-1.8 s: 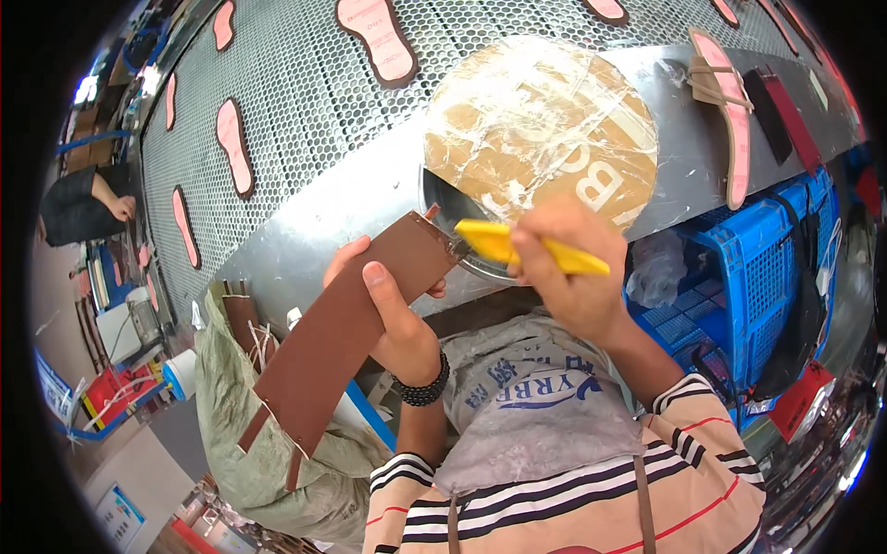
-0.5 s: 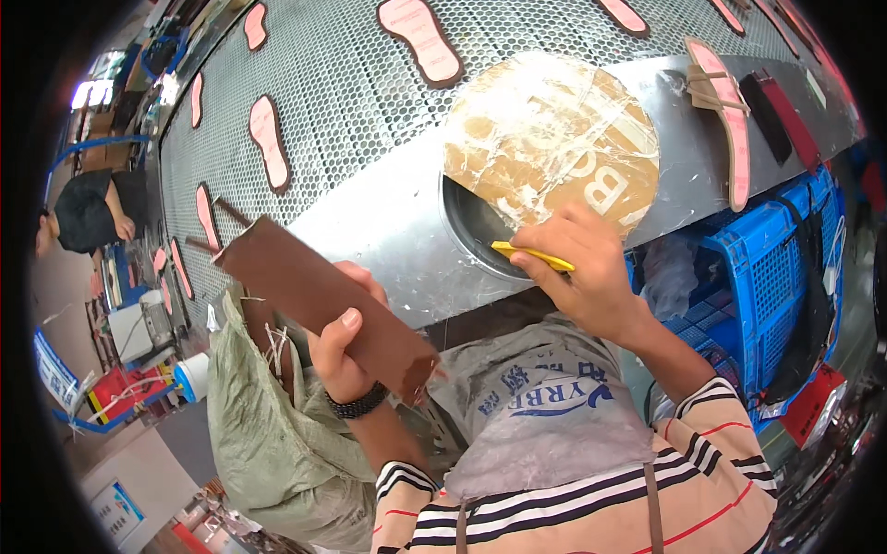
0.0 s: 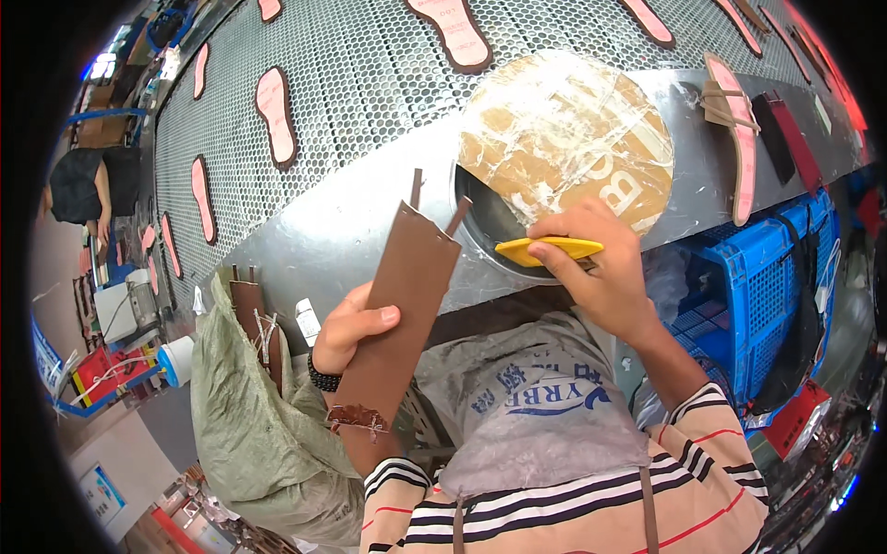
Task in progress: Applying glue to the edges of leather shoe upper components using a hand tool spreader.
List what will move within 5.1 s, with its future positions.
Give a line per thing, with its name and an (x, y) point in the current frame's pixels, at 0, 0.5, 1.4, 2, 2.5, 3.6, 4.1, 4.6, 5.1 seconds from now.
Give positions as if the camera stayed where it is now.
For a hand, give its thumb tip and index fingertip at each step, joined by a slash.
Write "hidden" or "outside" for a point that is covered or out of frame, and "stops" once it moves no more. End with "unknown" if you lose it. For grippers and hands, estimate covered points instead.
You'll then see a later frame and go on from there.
yellow glue brush: (543, 251) (524, 253) (554, 256) (566, 258) (558, 192) (753, 246) (695, 240) (734, 254) (743, 237)
brown leather upper piece: (398, 319) (429, 334) (426, 326) (432, 328) (439, 340) hidden hidden hidden hidden
left hand: (390, 308)/(419, 283) (427, 344)/(463, 284) (423, 333)/(444, 241) (432, 341)/(455, 242) (443, 349)/(458, 248) (750, 108)/(740, 125) (519, 486)/(519, 461) (559, 434)/(604, 384) (226, 388)/(223, 380)
right hand: (538, 251)/(542, 237) (524, 285)/(519, 255) (552, 271)/(549, 252) (562, 256)/(561, 245) (553, 198)/(549, 188) (768, 238)/(757, 236) (728, 221)/(717, 225) (774, 240)/(761, 233) (772, 221)/(763, 219)

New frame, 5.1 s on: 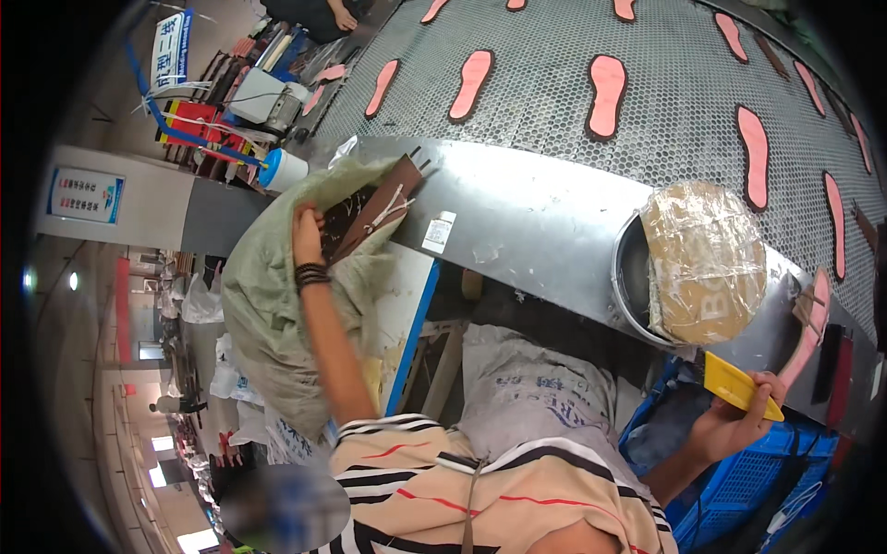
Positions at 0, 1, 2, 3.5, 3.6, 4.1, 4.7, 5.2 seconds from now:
yellow glue brush: (739, 385) (689, 362) (659, 353) (637, 345) (634, 345) (634, 322) (598, 283) (597, 283)
brown leather upper piece: hidden hidden hidden hidden hidden (431, 251) (463, 257) (450, 229)
bundle of brown leather pieces: (374, 215) (374, 215) (371, 213) (430, 186) (430, 190) (438, 182) stops
left hand: (309, 211)/(310, 206) (307, 181)/(303, 168) (326, 208)/(335, 193) (399, 215)/(387, 198) (393, 218)/(386, 205) (420, 235)/(441, 208) (480, 296)/(494, 279) (472, 240)/(482, 236)
right hand: (767, 387)/(762, 382) (720, 358)/(715, 351) (695, 344)/(688, 338) (674, 334)/(665, 328) (672, 334)/(663, 327) (653, 312)/(650, 307) (593, 281)/(601, 271) (593, 280)/(601, 274)

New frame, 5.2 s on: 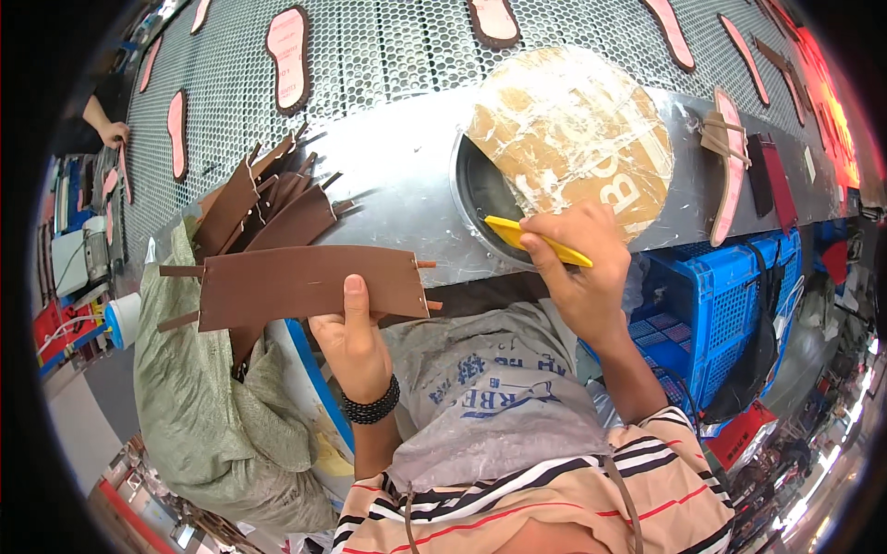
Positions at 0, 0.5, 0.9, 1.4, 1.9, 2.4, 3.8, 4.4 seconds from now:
yellow glue brush: (535, 241) (544, 257) (529, 276) (568, 246) (576, 227) (553, 222) (536, 268) (523, 248)
brown leather upper piece: (313, 285) (323, 275) (341, 232) (341, 212) (336, 231) (347, 242) (379, 318) (404, 345)
left hand: (347, 280)/(354, 262) (366, 262)/(372, 257) (401, 223)/(404, 219) (399, 191)/(401, 184) (399, 208)/(399, 196) (385, 223)/(398, 211) (384, 312)/(395, 208) (423, 315)/(440, 251)
right hand: (527, 239)/(533, 228) (541, 255)/(540, 237) (518, 302)/(523, 275) (559, 245)/(570, 234) (557, 223)/(568, 214) (547, 220)/(557, 205) (524, 275)/(533, 256) (521, 272)/(519, 244)

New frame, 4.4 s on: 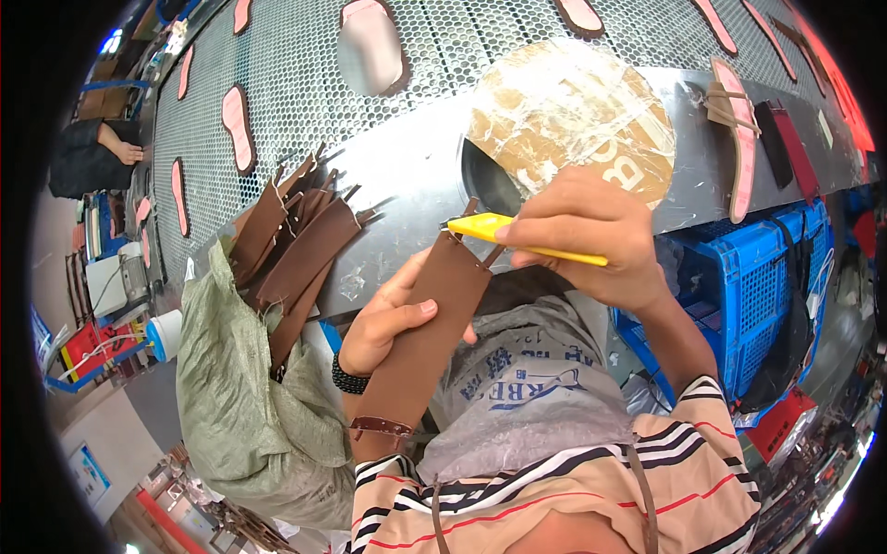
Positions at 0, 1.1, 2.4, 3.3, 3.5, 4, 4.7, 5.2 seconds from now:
yellow glue brush: (518, 237) (558, 255) (758, 266) (686, 221) (629, 236) (595, 235) (542, 224) (554, 226)
brown leather upper piece: (423, 337) (425, 325) (752, 5) hidden hidden hidden hidden hidden
brown leather upper piece: hidden hidden hidden (276, 208) (277, 217) (260, 384) (334, 356) (361, 299)
left hand: (436, 307)/(455, 248) (437, 297)/(427, 211) (742, 1)/(733, 2) (285, 234)/(266, 202) (267, 227)/(263, 202) (207, 434)/(211, 364) (379, 337)/(372, 324) (396, 272)/(412, 264)
right hand: (521, 260)/(512, 233) (553, 248)/(554, 240) (768, 270)/(765, 272) (718, 220)/(710, 210) (640, 227)/(637, 219) (590, 233)/(583, 220) (536, 222)/(540, 210) (552, 214)/(551, 206)

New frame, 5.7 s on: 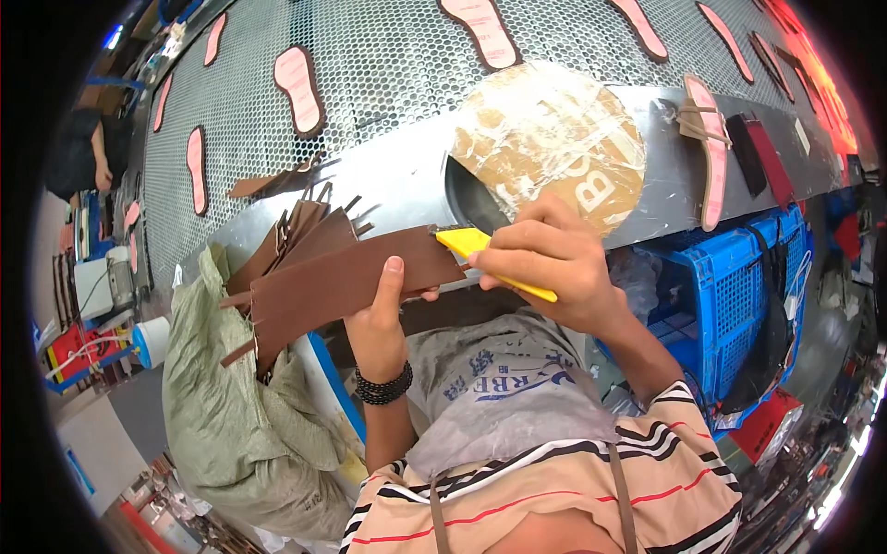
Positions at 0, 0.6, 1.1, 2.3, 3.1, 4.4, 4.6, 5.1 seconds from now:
yellow glue brush: (489, 260) (538, 227) (542, 223) (519, 244) (492, 258) (540, 209) (546, 223) (503, 219)
brown leather upper piece: (353, 281) (364, 240) (356, 264) (363, 299) (413, 331) (403, 323) (413, 323) (419, 323)
left hand: (393, 257)/(408, 253) (412, 206)/(424, 201) (400, 229)/(409, 220) (342, 275)/(384, 241) (411, 334)/(436, 270) (387, 328)/(413, 257) (406, 327)/(429, 255) (420, 321)/(437, 257)
right hand: (490, 281)/(489, 260) (530, 226)/(539, 213) (524, 226)/(532, 216) (505, 238)/(515, 232) (494, 288)/(486, 265) (550, 203)/(541, 197) (545, 221)/(539, 210) (498, 220)/(501, 210)

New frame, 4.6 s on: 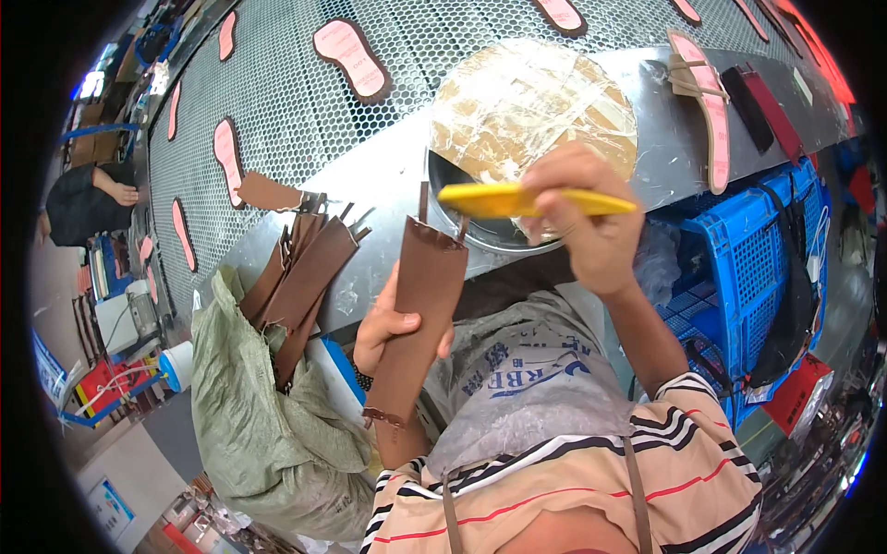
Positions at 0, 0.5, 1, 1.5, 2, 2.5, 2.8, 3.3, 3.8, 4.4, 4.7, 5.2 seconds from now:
yellow glue brush: (529, 201) (488, 203) (524, 209) (689, 235) (698, 197) (622, 201) (527, 225) (508, 230) (518, 236) (456, 274) (472, 292) (475, 276)
brown leather upper piece: (419, 319) (425, 318) (353, 277) (661, 8) hidden hidden hidden hidden hidden hidden hidden hidden
brown leather upper piece: (276, 194) (276, 194) (276, 194) (276, 194) (276, 194) (256, 171) (324, 350) (354, 337) (319, 318) (324, 317) (322, 299) (318, 295)
left hand: (410, 323)/(428, 250) (424, 316)/(438, 251) (335, 275)/(339, 241) outside/(665, 5) (314, 27)/(324, 33) (241, 183)/(242, 188) (314, 353)/(300, 304) (386, 333)/(390, 315) (355, 292)/(352, 271) (367, 279)/(361, 273) (364, 262)/(361, 258) (362, 258)/(356, 256)
right hand: (528, 198)/(521, 188) (483, 205)/(485, 194) (526, 214)/(525, 202) (693, 236)/(690, 225) (719, 196)/(714, 186) (628, 197)/(624, 187) (521, 229)/(519, 212) (505, 231)/(505, 219) (516, 231)/(513, 221) (469, 295)/(447, 279) (487, 310)/(463, 293) (474, 293)/(459, 274)

